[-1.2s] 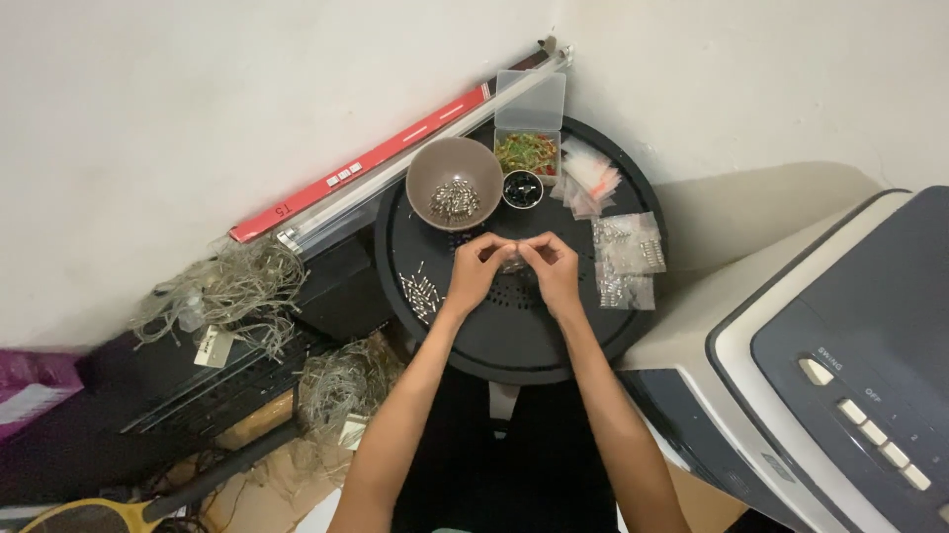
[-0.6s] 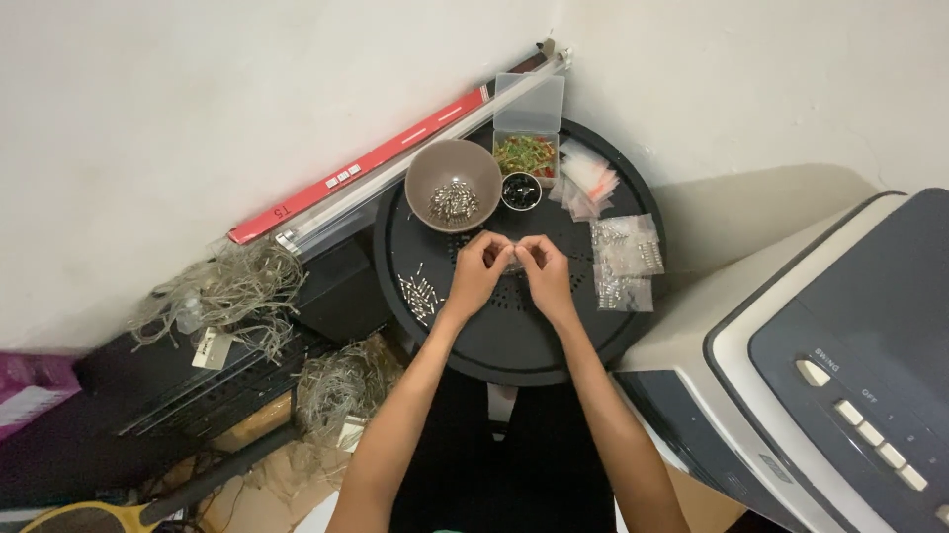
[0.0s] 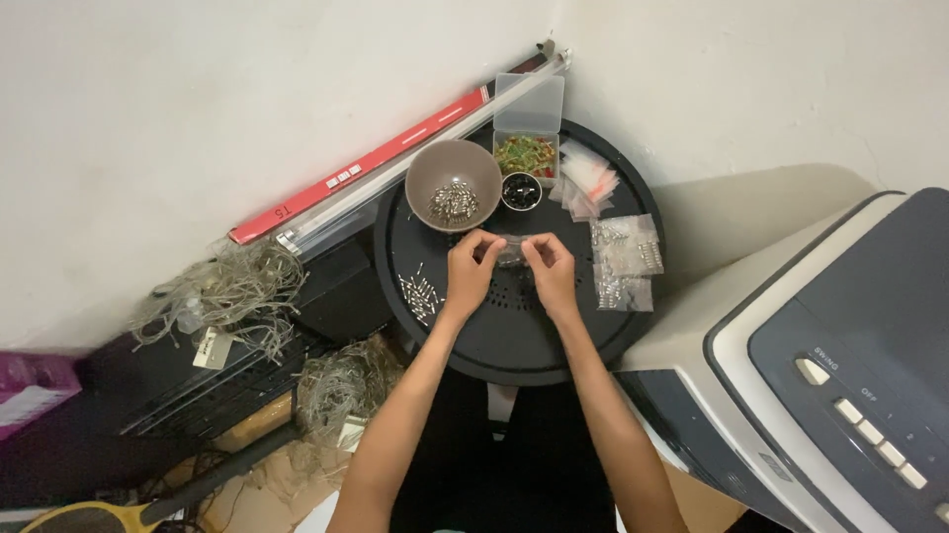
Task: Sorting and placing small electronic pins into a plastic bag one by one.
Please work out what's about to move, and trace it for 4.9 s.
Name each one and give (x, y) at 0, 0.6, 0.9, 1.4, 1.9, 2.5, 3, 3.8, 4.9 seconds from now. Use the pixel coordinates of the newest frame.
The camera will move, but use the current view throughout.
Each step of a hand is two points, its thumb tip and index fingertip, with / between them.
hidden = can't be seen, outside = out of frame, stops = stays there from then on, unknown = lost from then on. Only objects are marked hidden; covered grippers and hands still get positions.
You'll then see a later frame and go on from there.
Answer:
small clear plastic bag of pins: (512, 252) (529, 231) (559, 235) (619, 234) (632, 236) (633, 237) (627, 230) stops
small silver metal pin: (440, 301) (440, 301) (440, 301) (440, 301) (440, 301) (440, 301) (440, 301) (444, 297) (531, 257)
left hand: (503, 236)/(505, 242) (532, 244)/(530, 244) (552, 226)/(551, 223) (606, 219)/(599, 214) (624, 224)/(620, 217) (624, 218)/(616, 208) (605, 225)/(605, 219) (413, 263)/(410, 265) (502, 255)/(497, 252)
right hand: (522, 239)/(521, 245) (537, 234)/(539, 235) (568, 235)/(571, 236) (623, 228)/(647, 229) (650, 249)/(663, 232) (634, 255)/(656, 239) (628, 246)/(635, 230) (439, 298)/(439, 287) (527, 259)/(529, 257)

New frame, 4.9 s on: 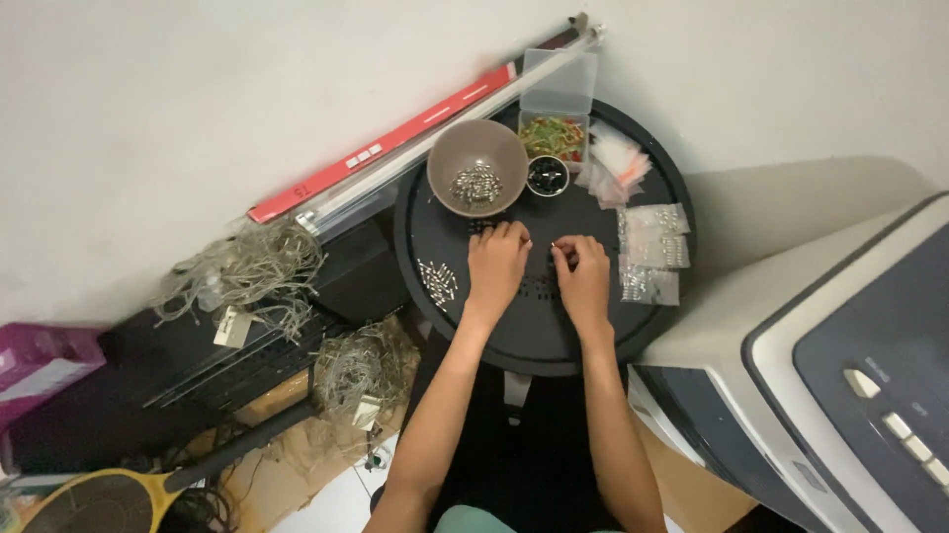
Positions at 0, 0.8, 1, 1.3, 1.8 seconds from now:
left hand: (528, 246)/(523, 242) (542, 255)/(545, 243) (538, 255)/(543, 245) stops

